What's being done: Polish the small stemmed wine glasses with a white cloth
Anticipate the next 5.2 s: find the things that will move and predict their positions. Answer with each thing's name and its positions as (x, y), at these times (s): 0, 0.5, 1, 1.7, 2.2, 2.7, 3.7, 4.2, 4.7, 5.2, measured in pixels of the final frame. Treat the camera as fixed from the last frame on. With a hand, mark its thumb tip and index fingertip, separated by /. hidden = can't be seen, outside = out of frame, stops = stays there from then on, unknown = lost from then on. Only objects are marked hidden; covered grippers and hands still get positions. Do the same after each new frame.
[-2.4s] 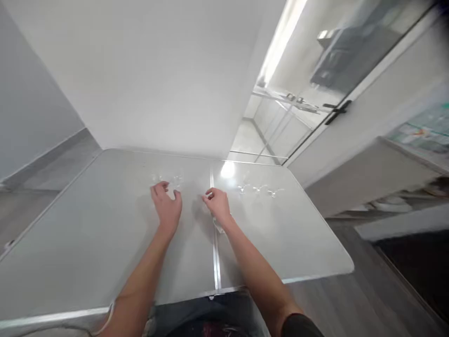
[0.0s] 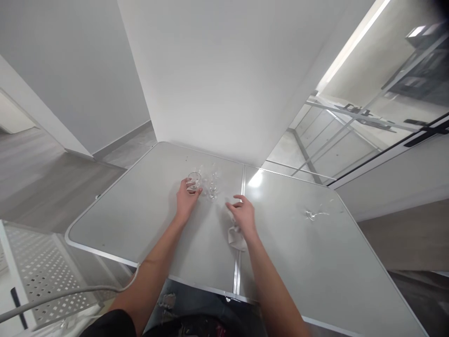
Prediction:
white cloth: (236, 238) (272, 236) (304, 234) (214, 232) (232, 229) (223, 233) (254, 221) (265, 220) (268, 220) (247, 228)
small stemmed wine glass: (313, 214) (310, 214) (307, 214) (200, 200) (202, 197) stops
left hand: (202, 189)/(192, 180) (214, 229)/(203, 234) (217, 246)/(208, 249) (210, 252)/(203, 256) (228, 241)/(226, 232) (220, 223)/(218, 230) (246, 216)/(242, 213) (260, 230)/(254, 228) (253, 227)/(244, 232) (240, 206)/(236, 205)

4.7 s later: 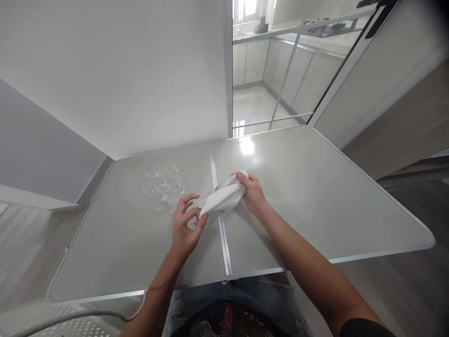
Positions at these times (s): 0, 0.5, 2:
white cloth: (223, 198) (199, 219) (210, 209)
left hand: (205, 214)/(200, 224) (184, 200)/(188, 198) (176, 217)/(177, 219)
right hand: (238, 173)/(235, 178) (229, 215)/(217, 213) (232, 201)/(239, 201)

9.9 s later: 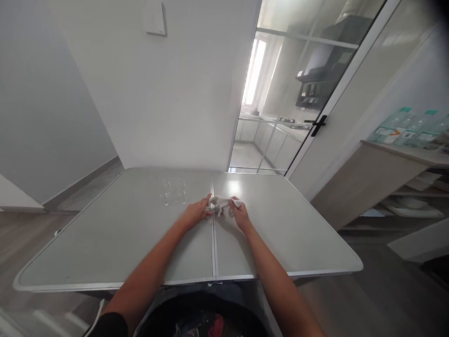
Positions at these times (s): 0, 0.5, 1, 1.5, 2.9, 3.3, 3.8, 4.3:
white cloth: (227, 205) (227, 212) (225, 209) (225, 209) (232, 206) (229, 207) (237, 201) (227, 200)
small stemmed wine glass: (213, 206) (217, 212) (221, 209) (223, 210) (226, 208) (225, 208) (223, 200) (224, 204)
left hand: (211, 212)/(211, 194) (217, 220)/(217, 209) (219, 217)/(221, 206) (225, 219)/(222, 207) (224, 215)/(221, 206) (217, 215)/(220, 205) (220, 208)/(215, 214) (220, 207)/(218, 215)
right hand: (230, 200)/(232, 206) (227, 204)/(223, 195) (230, 201)/(225, 193) (232, 203)/(226, 197) (235, 200)/(229, 194) (235, 199)/(228, 195) (248, 194)/(238, 194) (240, 196)/(229, 194)

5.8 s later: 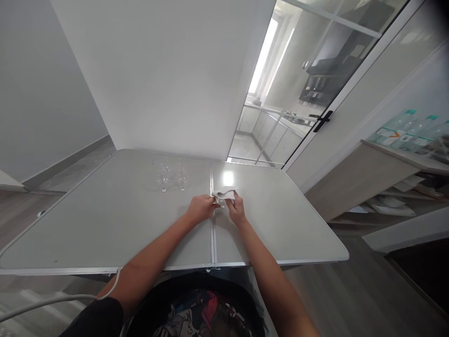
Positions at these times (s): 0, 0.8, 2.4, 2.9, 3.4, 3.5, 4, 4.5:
white cloth: (227, 197) (228, 184) (217, 202) (215, 206) (241, 197) (237, 201) (235, 197) (235, 204)
small stemmed wine glass: (220, 200) (222, 198) (212, 194) (212, 194) (210, 193) (209, 192) (215, 197) (235, 187)
left hand: (217, 205)/(212, 208) (216, 199)/(212, 206) (215, 191)/(211, 182) (216, 193)/(211, 183) (215, 194)/(209, 180) (215, 194)/(208, 180) (223, 204)/(220, 186) (194, 182)/(186, 171)
right hand: (225, 198)/(223, 199) (218, 201)/(215, 195) (214, 205)/(214, 203) (219, 204)/(219, 204) (245, 193)/(243, 188) (240, 195)/(235, 187) (218, 202)/(218, 204) (230, 193)/(230, 194)

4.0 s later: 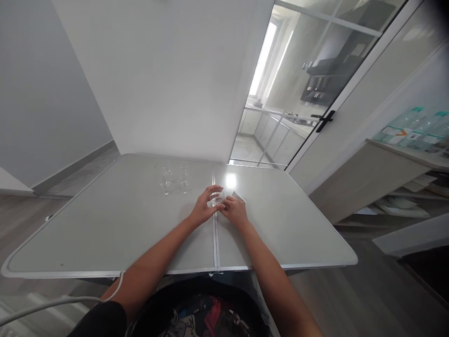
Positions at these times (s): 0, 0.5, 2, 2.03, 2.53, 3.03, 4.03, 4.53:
white cloth: (237, 199) (237, 207) (252, 203) (249, 203) (222, 208) (218, 206) (233, 205) (229, 213)
small stemmed wine glass: (217, 199) (237, 189) (232, 182) stops
small stemmed wine glass: (186, 183) (186, 183) (188, 185) (189, 185) (210, 196) (201, 189) (222, 207) (223, 209)
left hand: (225, 206)/(221, 189) (196, 185)/(188, 174) (198, 184)/(188, 176) (199, 184)/(189, 176) (220, 204)/(214, 195) (212, 195)/(206, 187) (223, 218)/(221, 204) (225, 221)/(222, 209)
right hand: (220, 205)/(220, 207) (232, 195)/(232, 197) (255, 187)/(252, 189) (255, 185)/(252, 186) (233, 186)/(234, 186) (242, 190)/(227, 199) (233, 205)/(234, 193) (234, 212)/(228, 198)

